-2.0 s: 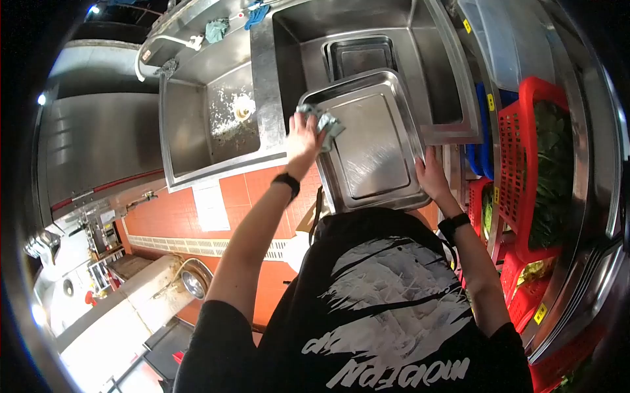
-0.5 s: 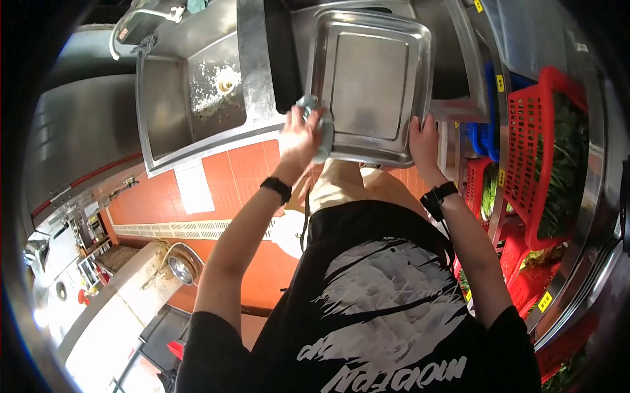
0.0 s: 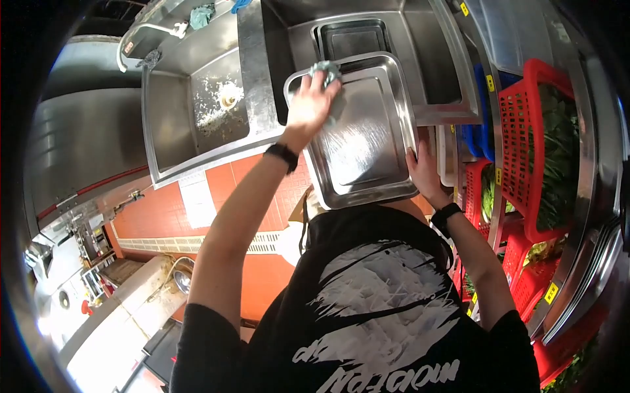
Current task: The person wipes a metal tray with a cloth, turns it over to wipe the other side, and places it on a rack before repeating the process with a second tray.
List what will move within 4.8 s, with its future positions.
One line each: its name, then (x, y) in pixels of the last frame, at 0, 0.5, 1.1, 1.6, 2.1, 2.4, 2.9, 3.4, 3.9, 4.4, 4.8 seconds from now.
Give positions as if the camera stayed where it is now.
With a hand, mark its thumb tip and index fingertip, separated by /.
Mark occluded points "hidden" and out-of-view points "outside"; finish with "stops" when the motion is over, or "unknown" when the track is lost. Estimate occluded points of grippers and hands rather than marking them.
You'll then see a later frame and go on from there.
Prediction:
rectangular stainless steel tray: (355, 133) (347, 131) (348, 133) (346, 136) (348, 133) (349, 135) (345, 136) (343, 135) (343, 132) (342, 123) (344, 124)
light green cloth: (327, 83) (321, 146) (277, 82) (375, 52) (281, 90) (296, 76) (372, 63) (277, 107) (285, 122) (321, 70) (363, 57)
left hand: (326, 99)/(336, 83) (322, 170)/(332, 142) (282, 98)/(278, 77) (387, 69)/(390, 53) (278, 99)/(275, 80) (292, 81)/(280, 60) (397, 73)/(388, 55) (282, 105)/(269, 96) (295, 120)/(276, 118) (322, 78)/(317, 60) (363, 74)/(368, 55)
right hand: (407, 150)/(415, 149) (401, 149)/(409, 145) (401, 148)/(409, 145) (402, 151)/(410, 145) (402, 150)/(410, 146) (400, 149)/(408, 143) (402, 149)/(410, 136) (398, 147)/(406, 143) (399, 143)/(409, 138) (395, 80)/(398, 70) (411, 113)/(413, 111)

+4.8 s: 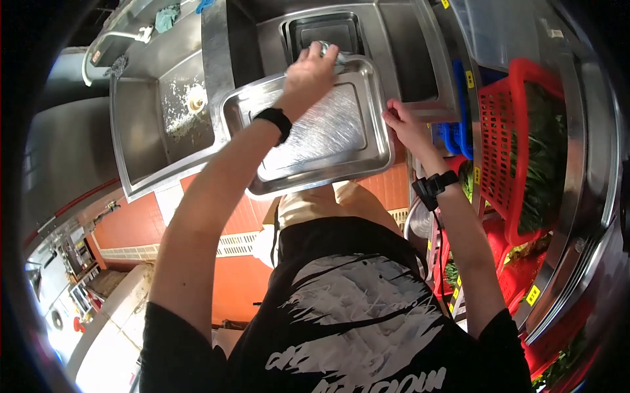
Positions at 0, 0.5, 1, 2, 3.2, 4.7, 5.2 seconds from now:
rectangular stainless steel tray: (310, 128) (314, 111) (318, 109) (331, 121) (330, 129) (333, 149) (328, 147)
light green cloth: (330, 55) (383, 120) (384, 158) (378, 166) (270, 181) (278, 137) (294, 191)
left hand: (330, 73)/(335, 52) (396, 133)/(383, 114) (380, 182)/(400, 174) (375, 195)/(389, 188) (271, 195)/(280, 175) (272, 139)/(277, 130) (297, 207)/(307, 195)
right hand: (382, 113)/(384, 110) (395, 115)/(392, 105) (384, 114)/(384, 110) (400, 122)/(405, 123) (400, 124)/(406, 124) (395, 135)/(401, 130) (396, 133)/(401, 125)

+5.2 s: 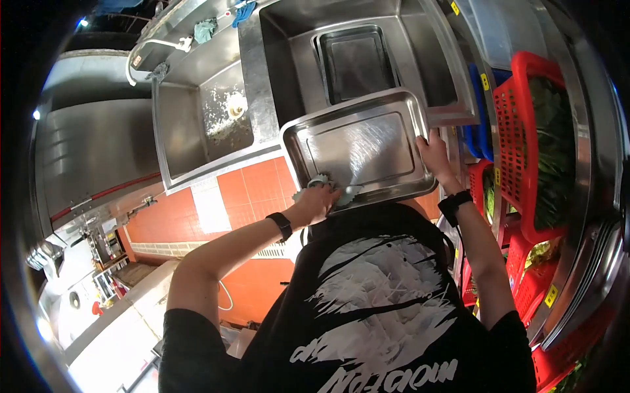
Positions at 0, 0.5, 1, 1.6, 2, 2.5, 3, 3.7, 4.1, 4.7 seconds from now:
rectangular stainless steel tray: (357, 149) (353, 146) (349, 147) (351, 152) (353, 151) (351, 157) (348, 160) stops
light green cloth: (326, 190) (339, 179) (372, 174) (351, 183) (406, 167) (406, 133) (393, 109) (302, 136) (387, 127) (370, 128)
left hand: (327, 204)/(337, 193) (340, 191)/(340, 181) (378, 196)/(380, 179) (357, 200)/(363, 189) (419, 164)/(414, 153) (411, 146)/(401, 131) (393, 133)/(405, 118) (301, 144)/(301, 132) (396, 158)/(399, 132) (382, 158)/(387, 136)
right hand: (418, 136)/(423, 129) (412, 135)/(414, 128) (406, 137)/(408, 133) (418, 144)/(414, 146) (423, 140)/(421, 148) (417, 147)/(415, 154) (414, 147)/(412, 153) (414, 149)/(411, 158) (414, 150)/(413, 159) (412, 145)/(407, 152)

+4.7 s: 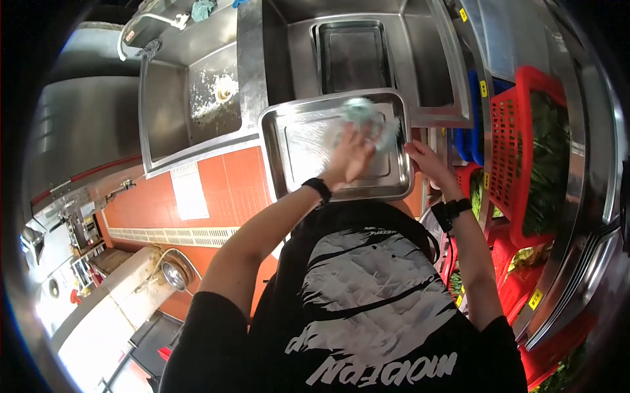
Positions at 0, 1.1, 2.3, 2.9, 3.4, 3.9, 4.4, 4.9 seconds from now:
rectangular stainless steel tray: (336, 148) (337, 146) (336, 143) (339, 146) (335, 148) (335, 129) (408, 17) (339, 86)
light green cloth: (364, 121) (293, 145) (282, 146) (308, 127) (363, 176) (380, 158) (298, 40) (131, 138)
left hand: (373, 153)/(381, 131) (294, 171)/(302, 142) (288, 160)/(291, 153) (306, 137)/(320, 119) (364, 194)/(371, 177) (391, 183)/(399, 171) (303, 59)/(291, 20) (129, 145)/(132, 92)
right hand: (406, 142)/(399, 149) (407, 139)/(400, 145) (403, 135)/(400, 139) (407, 135)/(403, 138) (401, 135)/(404, 131) (401, 124)/(407, 122) (509, 73)/(506, 54) (459, 130)/(449, 121)

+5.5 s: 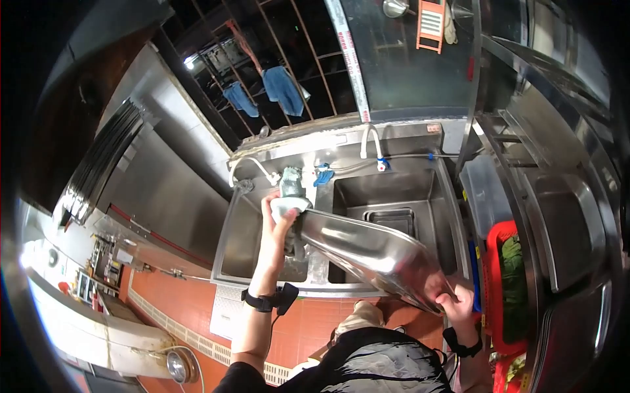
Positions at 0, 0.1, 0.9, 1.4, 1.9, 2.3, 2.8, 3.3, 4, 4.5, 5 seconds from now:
rectangular stainless steel tray: (372, 255) (373, 257) (377, 259) (375, 257) (396, 255) (381, 267) (395, 268) (399, 253) (411, 244) (394, 271) (394, 281)
light green cloth: (289, 206) (294, 211) (317, 209) (328, 207) (356, 218) (328, 222) (361, 231) (339, 214) (326, 223) (315, 194) (365, 221)
left hand: (290, 209)/(284, 194) (288, 209)/(287, 202) (314, 210)/(307, 199) (324, 207)/(319, 192) (366, 230)/(357, 219) (324, 203)/(313, 204) (353, 219)/(343, 220) (334, 204)/(327, 200) (314, 203)/(308, 194) (285, 167)/(295, 162) (356, 237)/(367, 210)
right hand: (434, 299)/(437, 294) (432, 297)/(434, 295) (419, 302)/(426, 296) (421, 299)/(439, 305) (424, 281)/(435, 290) (428, 297)/(439, 305) (426, 286)/(432, 291) (444, 282)/(446, 286) (468, 277)/(459, 289) (442, 276)/(423, 278) (443, 285)/(430, 285)

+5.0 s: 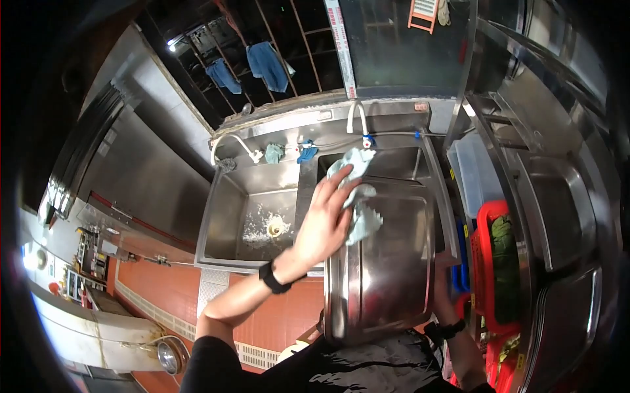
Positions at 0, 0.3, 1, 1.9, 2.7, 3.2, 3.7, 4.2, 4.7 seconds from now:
rectangular stainless steel tray: (384, 257) (392, 250) (395, 252) (400, 190) (405, 148) (394, 152) (395, 148) (418, 144) (382, 122)
light green cloth: (356, 193) (356, 263) (357, 255) (333, 195) (331, 190) (333, 193) (341, 188) (381, 220) (310, 211)
left hand: (347, 209)/(358, 181) (353, 300)/(363, 257) (340, 282)/(365, 251) (328, 190)/(325, 173) (320, 184)/(329, 179) (323, 189)/(344, 184) (334, 187)/(358, 183) (367, 217)/(378, 206) (323, 196)/(350, 193)
right hand: (434, 262)/(421, 262) (442, 264)/(429, 265) (443, 264)/(428, 265) (464, 210)/(440, 209) (438, 200)/(416, 200) (387, 252)/(382, 248) (397, 243)/(395, 211) (413, 185)/(412, 174) (387, 236)/(385, 211)

